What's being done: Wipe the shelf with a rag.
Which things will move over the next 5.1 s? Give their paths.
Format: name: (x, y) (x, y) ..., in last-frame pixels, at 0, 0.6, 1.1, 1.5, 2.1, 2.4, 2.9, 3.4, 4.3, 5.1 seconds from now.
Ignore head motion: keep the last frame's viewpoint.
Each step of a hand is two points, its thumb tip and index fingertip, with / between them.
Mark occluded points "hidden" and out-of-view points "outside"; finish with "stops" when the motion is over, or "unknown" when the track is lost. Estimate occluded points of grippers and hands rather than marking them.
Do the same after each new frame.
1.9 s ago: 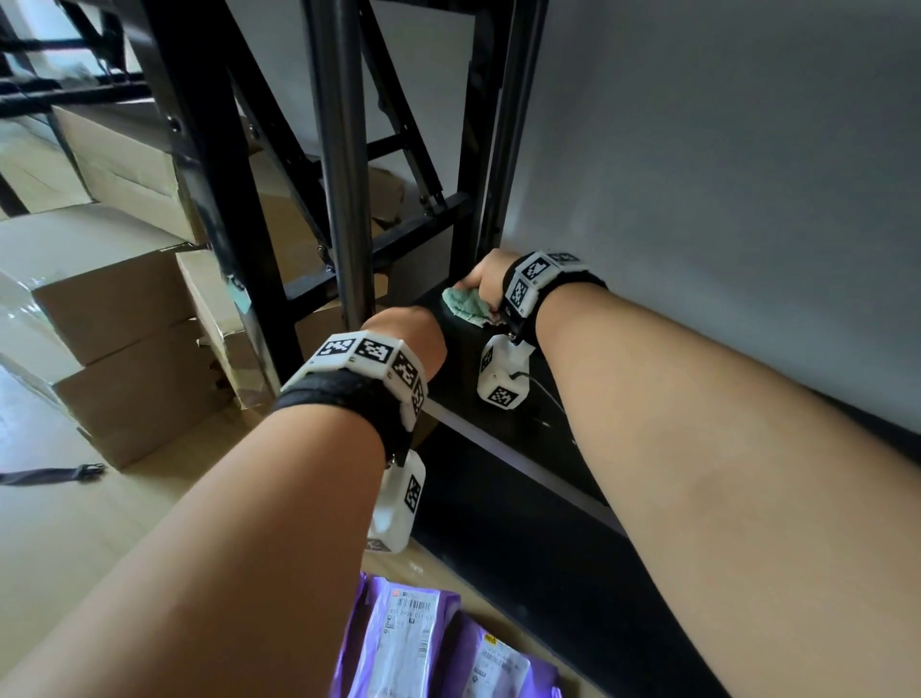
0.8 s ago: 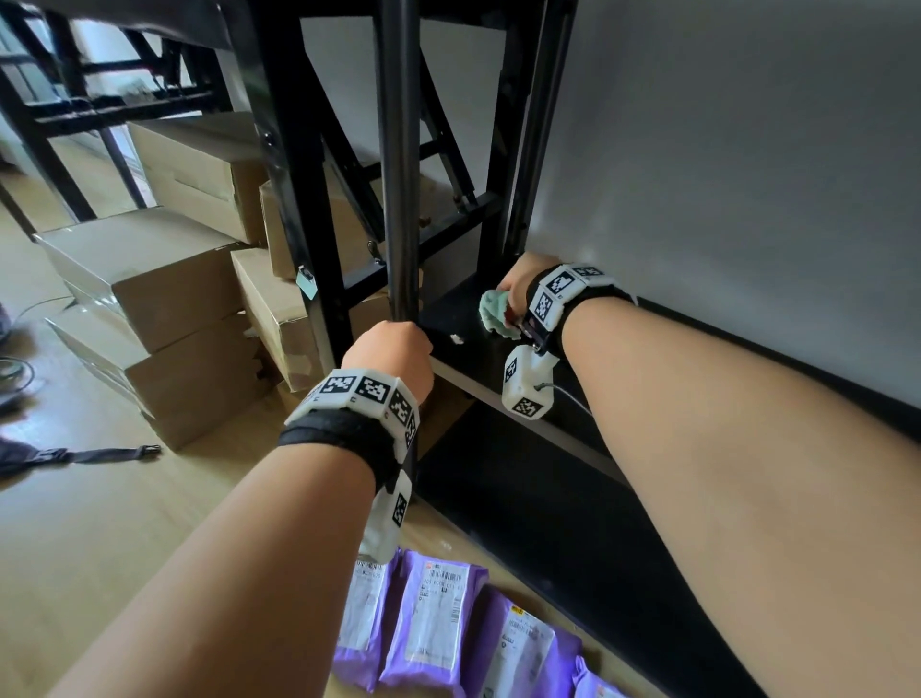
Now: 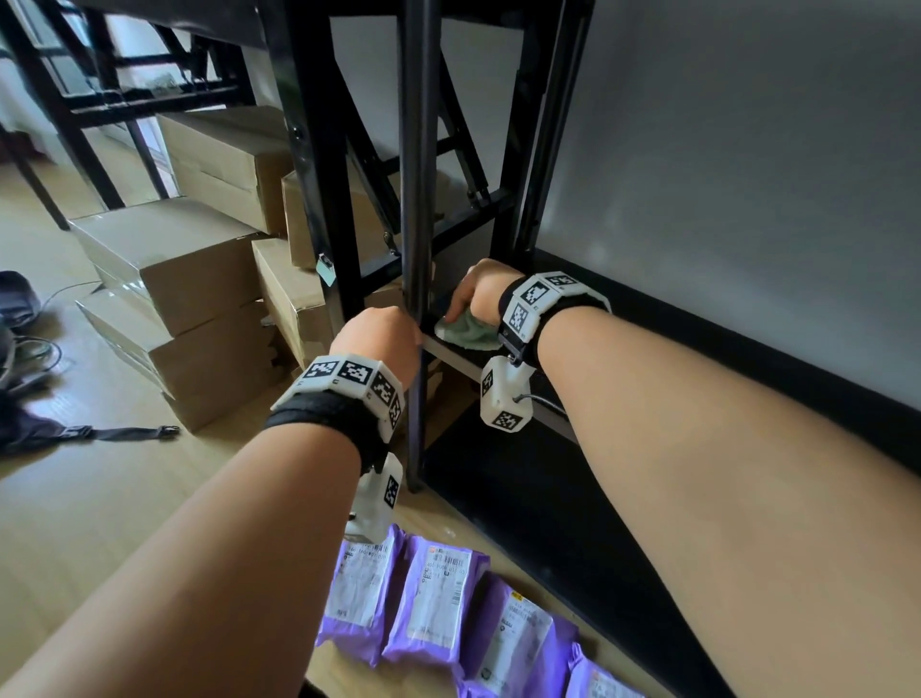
green rag: (466, 332) (557, 390) (546, 336) (551, 376) (617, 395) (646, 365) (543, 351) (592, 417) (630, 390) (717, 489)
left hand: (399, 344)/(421, 336) (438, 383)/(462, 357) (471, 381)/(482, 374) (478, 387)/(489, 376) (546, 425)/(553, 408) (544, 408)/(547, 398) (491, 392)/(527, 370) (513, 409)/(536, 373) (564, 431)/(579, 405) (621, 482)/(631, 447)
right hand: (445, 320)/(465, 319) (544, 380)/(543, 375) (535, 324)/(538, 332) (543, 361)/(533, 358) (630, 373)/(594, 370) (656, 371)/(662, 364) (556, 355)/(536, 331) (617, 411)/(567, 397) (622, 399)/(631, 389) (728, 493)/(696, 481)

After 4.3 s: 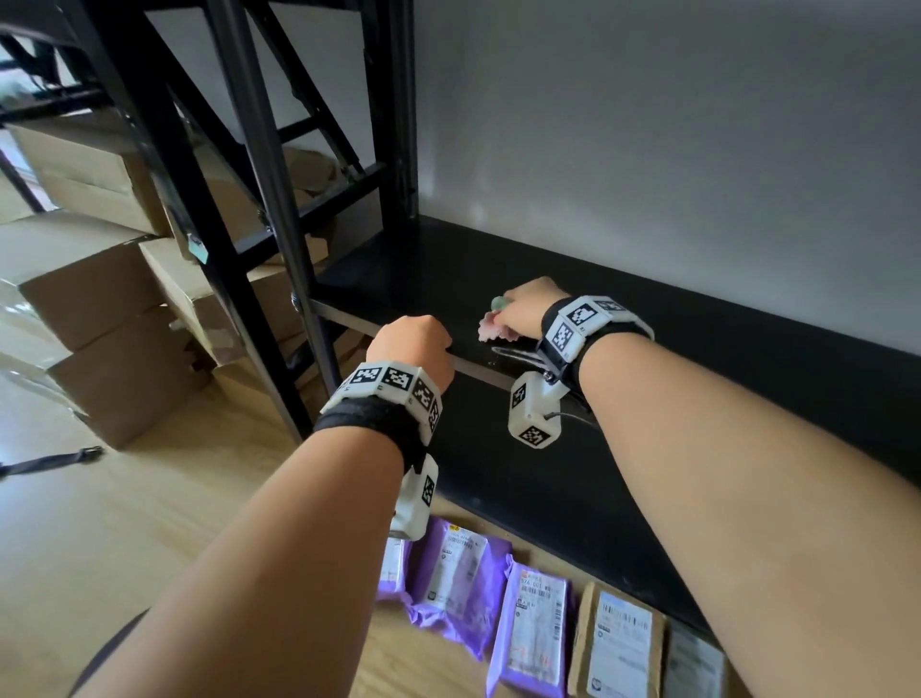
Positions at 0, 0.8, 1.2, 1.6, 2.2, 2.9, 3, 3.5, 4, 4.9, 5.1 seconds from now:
green rag: (497, 319) (553, 377) (590, 337) (536, 335) (570, 388) (578, 348) (557, 347) (560, 378) (572, 380) (698, 378) (718, 394)
left hand: (431, 355)/(447, 335) (473, 382)/(487, 358) (479, 379)/(500, 366) (470, 372)/(491, 337) (480, 400)/(491, 364) (498, 393)/(512, 370) (498, 393)/(516, 369) (495, 402)/(511, 364) (497, 401)/(506, 384) (572, 417)/(584, 380) (590, 425)/(597, 395)
right hand: (488, 327)/(501, 319) (561, 379)/(537, 374) (585, 358)/(594, 342) (550, 347)/(540, 331) (597, 407)/(552, 382) (587, 359)/(576, 340) (571, 352)/(557, 331) (590, 396)/(552, 370) (602, 391)/(564, 364) (716, 399)/(693, 366) (714, 417)/(724, 390)

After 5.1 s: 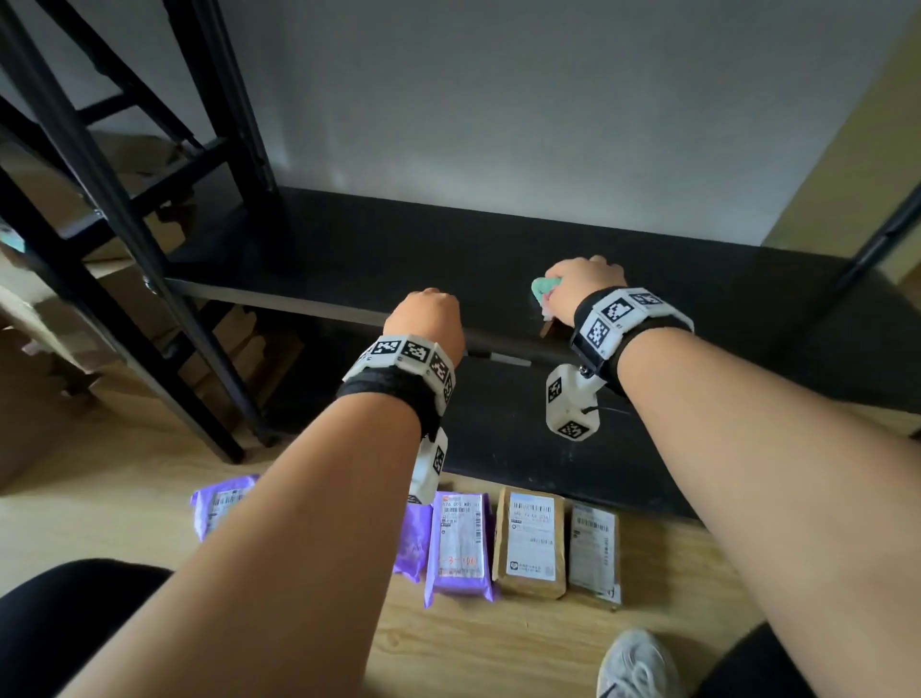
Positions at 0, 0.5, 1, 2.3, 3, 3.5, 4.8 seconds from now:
green rag: (545, 292) (524, 300) (580, 305) (454, 304) (272, 290) (181, 279) (487, 325)
left hand: (442, 336)/(449, 312) (442, 332)/(450, 318) (479, 345)/(490, 320) (339, 341)/(341, 299) (194, 353)/(191, 320) (140, 366)/(140, 327) (360, 349)/(368, 307)
right hand: (543, 310)/(552, 289) (537, 304)/(520, 290) (581, 328)/(577, 298) (461, 322)/(457, 305) (285, 306)/(275, 281) (192, 288)/(182, 267) (505, 354)/(486, 305)

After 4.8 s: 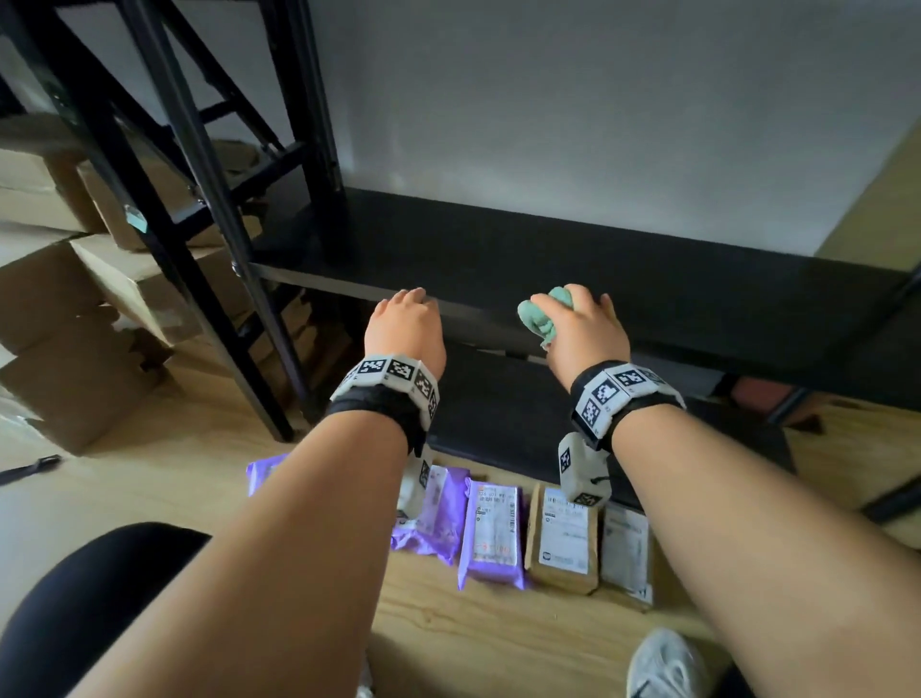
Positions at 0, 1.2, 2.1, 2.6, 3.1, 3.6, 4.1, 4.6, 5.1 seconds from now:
green rag: (540, 315) (643, 332) (544, 312) (650, 336) (599, 327) (716, 350) (875, 380) (836, 373) outside
left hand: (424, 330)/(432, 293) (507, 337)/(513, 290) (489, 331)/(505, 296) (500, 339)/(506, 316) (508, 339)/(515, 305) (619, 350)/(636, 308) (703, 366)/(728, 321) (763, 377)/(785, 335) (845, 379)/(845, 340)
right hand: (555, 344)/(540, 297) (650, 358)/(635, 317) (548, 331)/(546, 304) (661, 358)/(651, 324) (614, 360)/(605, 313) (727, 381)/(724, 326) (882, 407)/(884, 354) (841, 399)/(846, 341) outside

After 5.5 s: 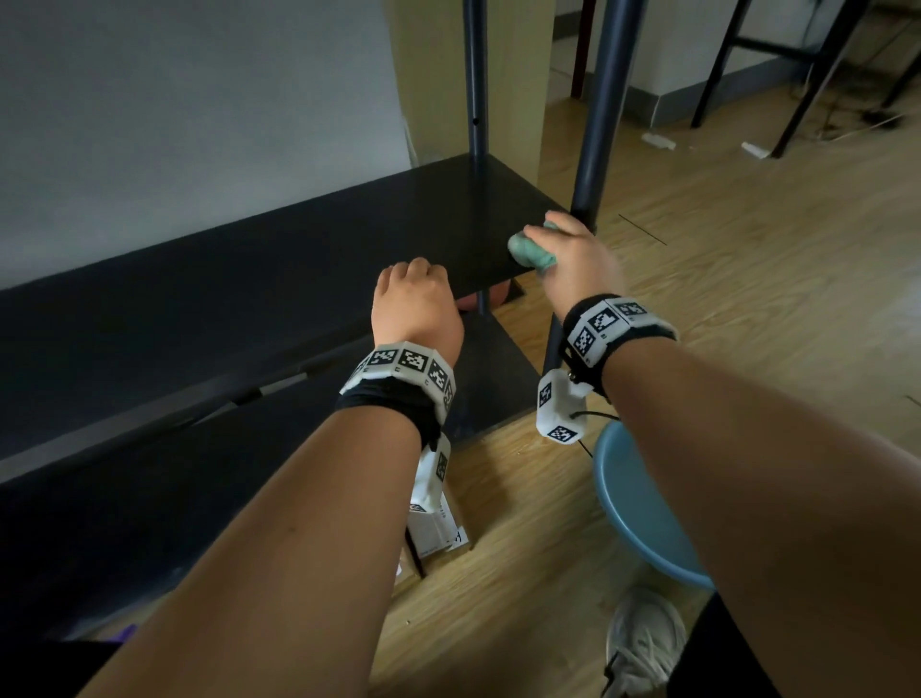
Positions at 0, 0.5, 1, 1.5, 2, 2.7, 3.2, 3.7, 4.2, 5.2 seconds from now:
green rag: (530, 250) (561, 243) (577, 242) (526, 313) (644, 403) (595, 275) (544, 244) (527, 312) (607, 351) (510, 273)
left hand: (432, 293)/(439, 276) (428, 300)/(440, 271) (432, 308)/(442, 275) (431, 318)/(437, 291) (577, 412)/(588, 382) (514, 310)/(512, 266) (453, 309)/(459, 283) (455, 321)/(463, 277) (521, 376)/(538, 343) (422, 328)/(430, 286)
right hand: (551, 266)/(530, 223) (541, 257)/(557, 235) (548, 262)/(565, 238) (521, 314)/(520, 298) (626, 426)/(651, 404) (597, 279)/(587, 254) (551, 256)/(548, 224) (523, 319)/(519, 306) (597, 358)/(598, 342) (526, 273)/(501, 265)

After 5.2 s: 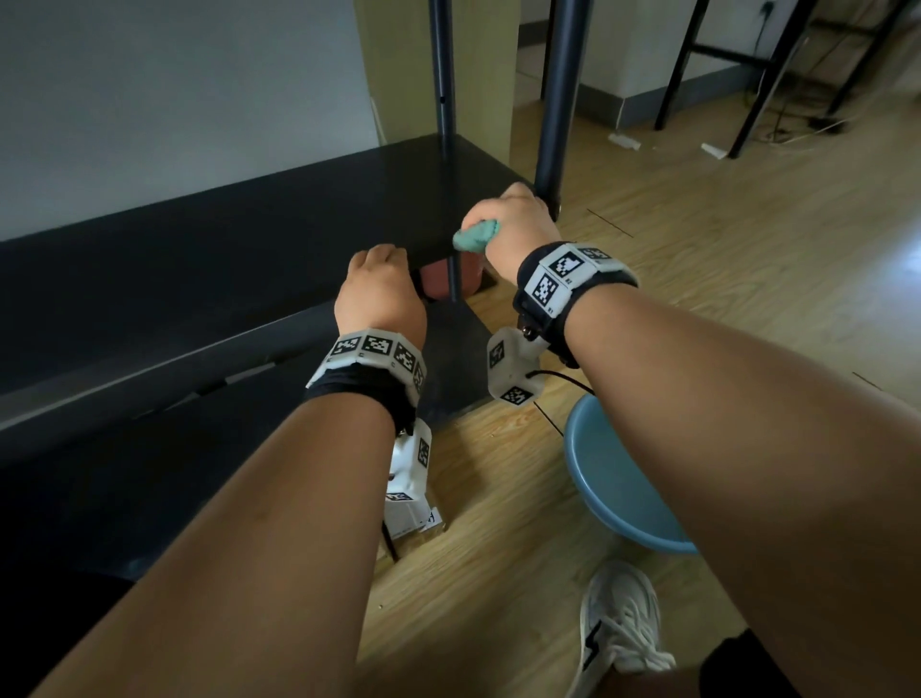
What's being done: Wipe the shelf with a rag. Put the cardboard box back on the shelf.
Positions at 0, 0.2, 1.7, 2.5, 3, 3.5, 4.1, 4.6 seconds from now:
green rag: (475, 236) (487, 219) (609, 480) (615, 483) (615, 483) (615, 483) hidden hidden
small cardboard box with white label: (412, 515) (412, 515) (412, 515) (412, 515) (356, 465) (352, 493) (468, 342) (409, 99)
left hand: (388, 291)/(396, 250) (389, 293)/(396, 249) (549, 448)/(558, 437) (402, 512)/(403, 503) (395, 512)/(380, 498) (400, 483)/(407, 485) (447, 360)/(440, 302) (409, 198)/(395, 162)
right hand: (491, 237)/(467, 231) (501, 234)/(486, 205) (617, 458)/(617, 447) (460, 483)/(452, 462) (435, 497)/(434, 507) (455, 476)/(459, 457) (503, 316)/(510, 298) (476, 144)/(477, 140)

